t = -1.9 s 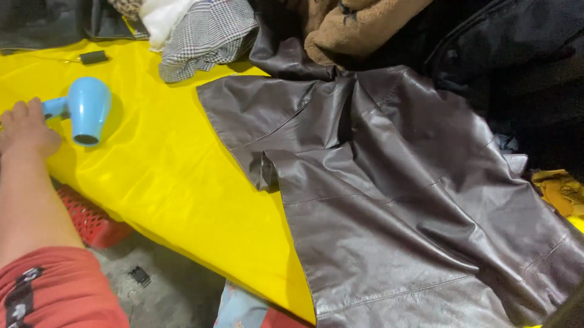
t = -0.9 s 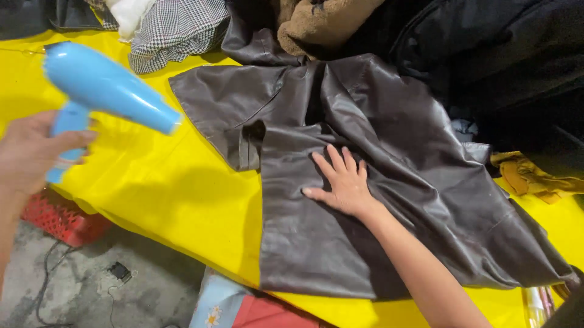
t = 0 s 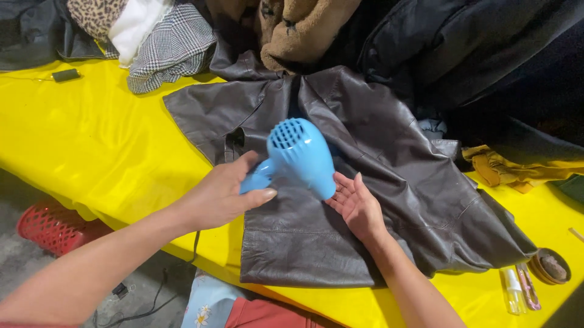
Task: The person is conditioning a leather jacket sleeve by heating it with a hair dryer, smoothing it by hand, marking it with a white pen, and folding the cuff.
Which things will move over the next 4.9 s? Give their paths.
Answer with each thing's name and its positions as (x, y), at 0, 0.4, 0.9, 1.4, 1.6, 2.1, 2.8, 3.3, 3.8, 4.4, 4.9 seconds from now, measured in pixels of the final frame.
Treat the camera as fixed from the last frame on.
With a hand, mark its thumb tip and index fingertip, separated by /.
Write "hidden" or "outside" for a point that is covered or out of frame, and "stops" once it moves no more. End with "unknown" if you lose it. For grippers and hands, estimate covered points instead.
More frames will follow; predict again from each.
light blue hair dryer: (297, 157) (243, 134) (224, 154) (221, 150) (221, 152) (213, 153) (207, 156) (200, 152) (192, 125) (231, 191) (31, 85)
dark brown leather jacket: (351, 164) (351, 164) (337, 169) (335, 168) (332, 173) (347, 175) (344, 174) (347, 171) (342, 174) stops
left hand: (273, 189)/(262, 161) (227, 173)/(211, 153) (203, 191)/(192, 171) (202, 189)/(190, 168) (203, 193)/(194, 182) (196, 195)/(188, 182) (189, 200)/(181, 188) (184, 194)/(175, 186) (187, 175)/(175, 164) (204, 229)/(200, 214) (46, 123)/(30, 132)
right hand: (360, 175)/(336, 174) (349, 180)/(337, 173) (289, 186)/(291, 159) (294, 197)/(292, 195) (286, 245)/(270, 226) (336, 164)/(339, 155) (288, 163)/(287, 158) (294, 152)/(304, 137) (257, 183)/(255, 158) (292, 290)/(282, 249) (311, 247)/(310, 218)

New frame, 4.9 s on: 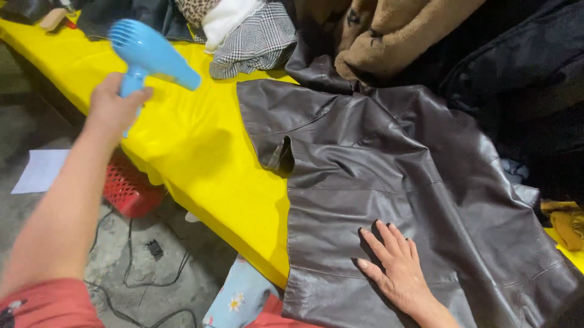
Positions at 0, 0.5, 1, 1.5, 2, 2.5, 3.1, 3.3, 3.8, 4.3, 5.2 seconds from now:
light blue hair dryer: (148, 55) (154, 75) (164, 82) stops
dark brown leather jacket: (401, 196) (401, 196) (401, 196) (400, 190) (393, 187) (395, 190) (401, 182) (406, 180) (412, 184) (414, 184) (407, 182)
left hand: (151, 90)/(138, 95) (154, 88)/(136, 92) (204, 103)/(194, 97) (326, 135)/(315, 141) (327, 128)/(324, 128) (333, 132)/(322, 129) (334, 182)/(342, 162) (341, 175)/(346, 152) (340, 169)/(346, 147) (343, 170)/(349, 148) (343, 174)/(348, 150)
right hand: (361, 262)/(363, 232) (362, 259)/(364, 228) (337, 226)/(339, 191) (377, 211)/(392, 184) (324, 232)/(330, 199) (359, 292)/(351, 250) (385, 249)/(382, 229) (391, 240)/(391, 218) (326, 258)/(328, 223) (331, 258)/(331, 224) (353, 304)/(345, 263)

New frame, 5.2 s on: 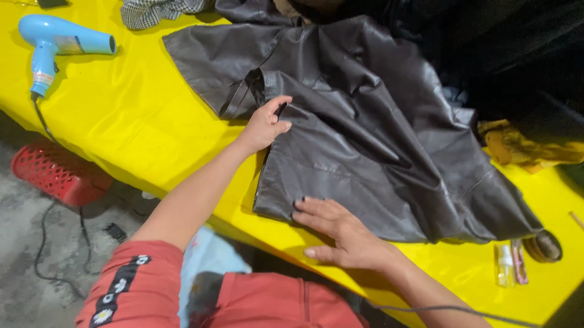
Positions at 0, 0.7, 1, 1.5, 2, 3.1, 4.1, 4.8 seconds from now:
dark brown leather jacket: (354, 126) (356, 122) (356, 128) (357, 126) (360, 127) (353, 128) (308, 87) (310, 121)
left hand: (290, 127)/(293, 100) (293, 140)/(292, 86) (295, 138)/(308, 110) (307, 148)/(318, 136) (295, 131)/(311, 114) (288, 140)/(301, 130) unknown
right hand: (306, 250)/(297, 214) (336, 195)/(342, 163) (300, 221)/(297, 188) (330, 181)/(334, 156) (354, 169)/(361, 150) (354, 170)/(358, 151) (460, 205)/(465, 216) (435, 190)/(449, 201)

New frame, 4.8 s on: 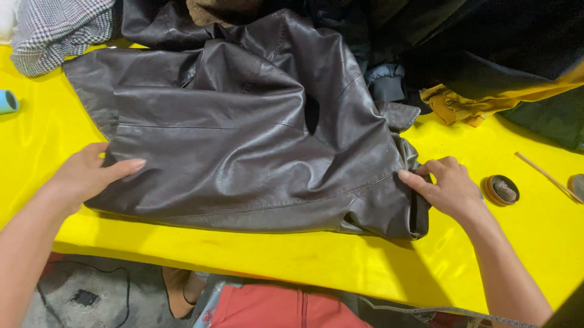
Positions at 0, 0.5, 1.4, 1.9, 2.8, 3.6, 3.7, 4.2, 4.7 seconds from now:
dark brown leather jacket: (260, 135) (260, 134) (232, 134) (227, 136) (243, 129) stops
left hand: (144, 163)/(110, 147) (151, 138)/(153, 134) (75, 173)/(48, 131) (247, 163)/(236, 122) (253, 151)/(244, 116) (307, 250)/(308, 194) (307, 254)/(305, 199) (305, 251)/(302, 205) (308, 253)/(305, 201)
right hand: (397, 173)/(412, 178) (398, 161)/(400, 165) (408, 146)/(412, 156) (343, 125)/(339, 114) (377, 109)/(391, 78) (317, 220)/(312, 187) (328, 204)/(327, 170) (275, 193)/(260, 173) (292, 147)/(292, 128)

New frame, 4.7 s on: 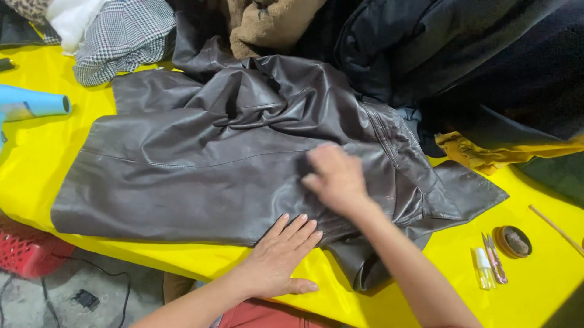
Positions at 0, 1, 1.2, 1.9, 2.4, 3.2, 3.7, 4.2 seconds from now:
dark brown leather jacket: (265, 155) (260, 144) (252, 137) (251, 142) (249, 146) (242, 142) stops
left hand: (319, 289)/(320, 234) (322, 160)/(310, 165) (302, 116)/(299, 120) (264, 103)/(255, 110) (309, 129)/(313, 105) (316, 160)/(319, 125) (316, 155)/(316, 121) (365, 215)/(375, 163)
right hand: (313, 180)/(315, 163) (414, 235)/(411, 204) (428, 181)/(431, 172) (390, 163)/(406, 172) (378, 165)/(387, 168) (420, 211)/(418, 217) (403, 252)/(405, 218) (368, 281)/(389, 231)

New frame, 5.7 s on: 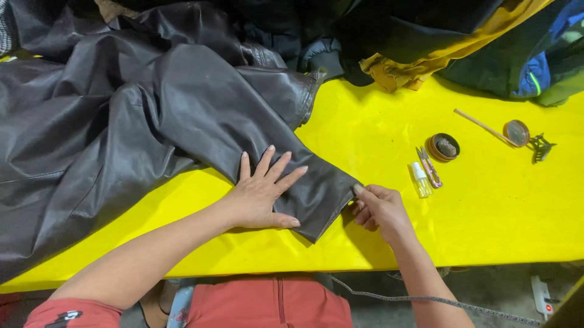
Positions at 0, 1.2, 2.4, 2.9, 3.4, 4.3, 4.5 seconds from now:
dark brown leather jacket: (146, 129) (146, 128) (151, 116) (148, 115) (151, 115) (149, 118) (148, 118)
left hand: (298, 226)/(303, 170) (289, 177)/(285, 176) (269, 155)/(274, 155) (287, 177)/(278, 171) (290, 190)/(285, 178) (295, 183)/(296, 185) (292, 183)/(292, 181)
right hand: (361, 188)/(356, 201) (333, 167)/(339, 153) (321, 172)/(319, 177) (320, 184)/(318, 183) (311, 196)/(315, 192) (308, 179)/(304, 182) (312, 170)/(310, 180)

